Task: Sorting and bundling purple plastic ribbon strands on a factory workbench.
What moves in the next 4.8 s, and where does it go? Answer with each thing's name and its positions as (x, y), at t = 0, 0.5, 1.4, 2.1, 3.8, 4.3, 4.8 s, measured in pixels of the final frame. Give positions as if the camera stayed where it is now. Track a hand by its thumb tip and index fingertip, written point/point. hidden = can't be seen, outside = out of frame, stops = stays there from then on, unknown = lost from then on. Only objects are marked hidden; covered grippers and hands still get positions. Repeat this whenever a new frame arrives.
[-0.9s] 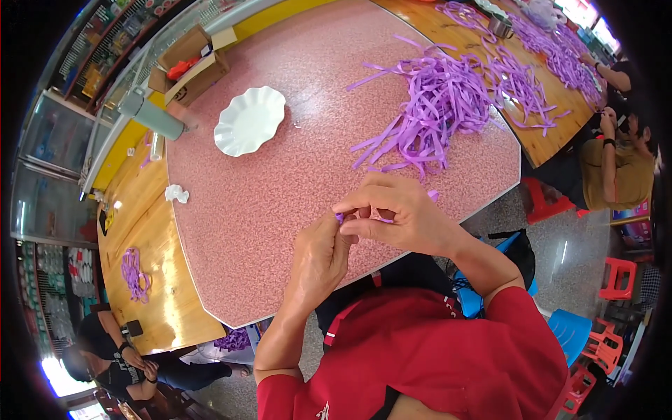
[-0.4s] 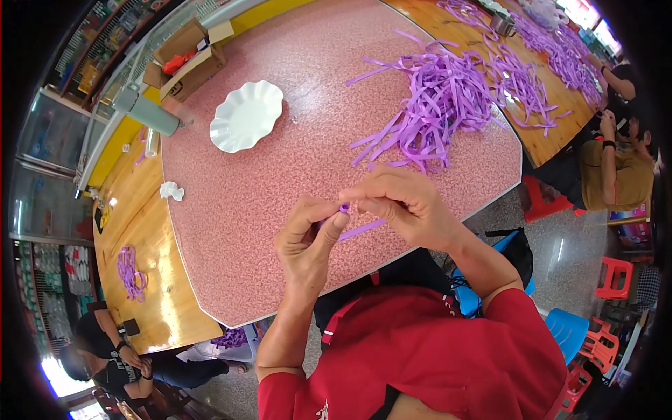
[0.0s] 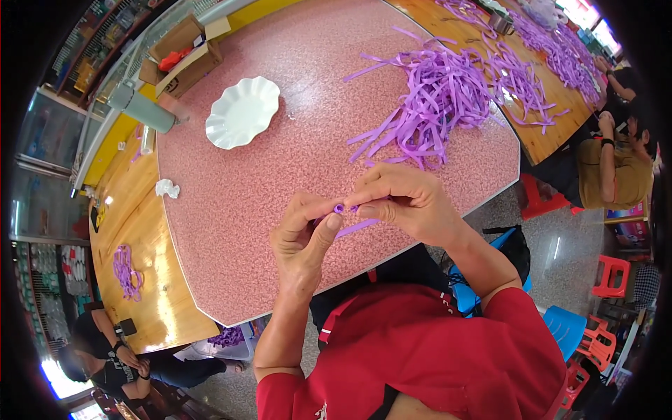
purple ribbon strand: (352, 224) (351, 224) (353, 225) (341, 220) (264, 229) stops
purple ribbon strand: hidden hidden hidden hidden (310, 175) (303, 144) (317, 155)
left hand: (340, 219)/(338, 204) (342, 222)/(342, 209) (346, 219)/(342, 215) (344, 226)/(337, 213) (300, 181)/(297, 168) (263, 138)/(237, 120) (297, 153)/(304, 143)
right hand: (363, 213)/(352, 200) (359, 217)/(351, 208) (358, 214)/(354, 207) (356, 227)/(350, 214) (312, 176)/(309, 179) (313, 144)/(315, 145) (328, 155)/(328, 150)

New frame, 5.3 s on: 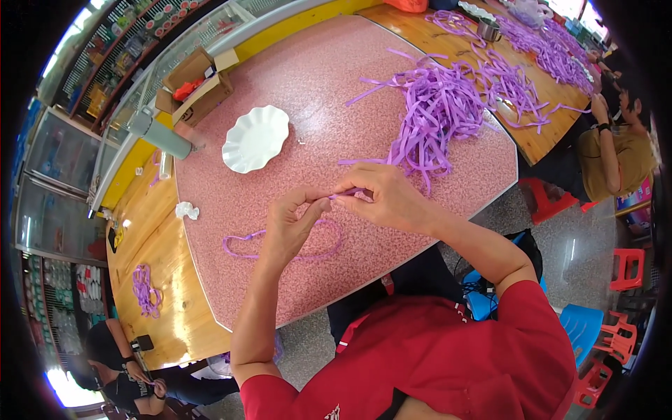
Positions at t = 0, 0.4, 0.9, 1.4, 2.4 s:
purple ribbon strand: (341, 194) (336, 204) (339, 224) (319, 241) (343, 231)
left hand: (324, 202)/(328, 196) (329, 211)/(327, 200) (327, 228)/(326, 225) (288, 255)/(298, 255) (339, 243)/(339, 237)
right hand: (344, 200)/(344, 193) (344, 205)/(347, 200) (349, 225)/(349, 218) (342, 243)/(336, 234) (340, 228)/(341, 232)

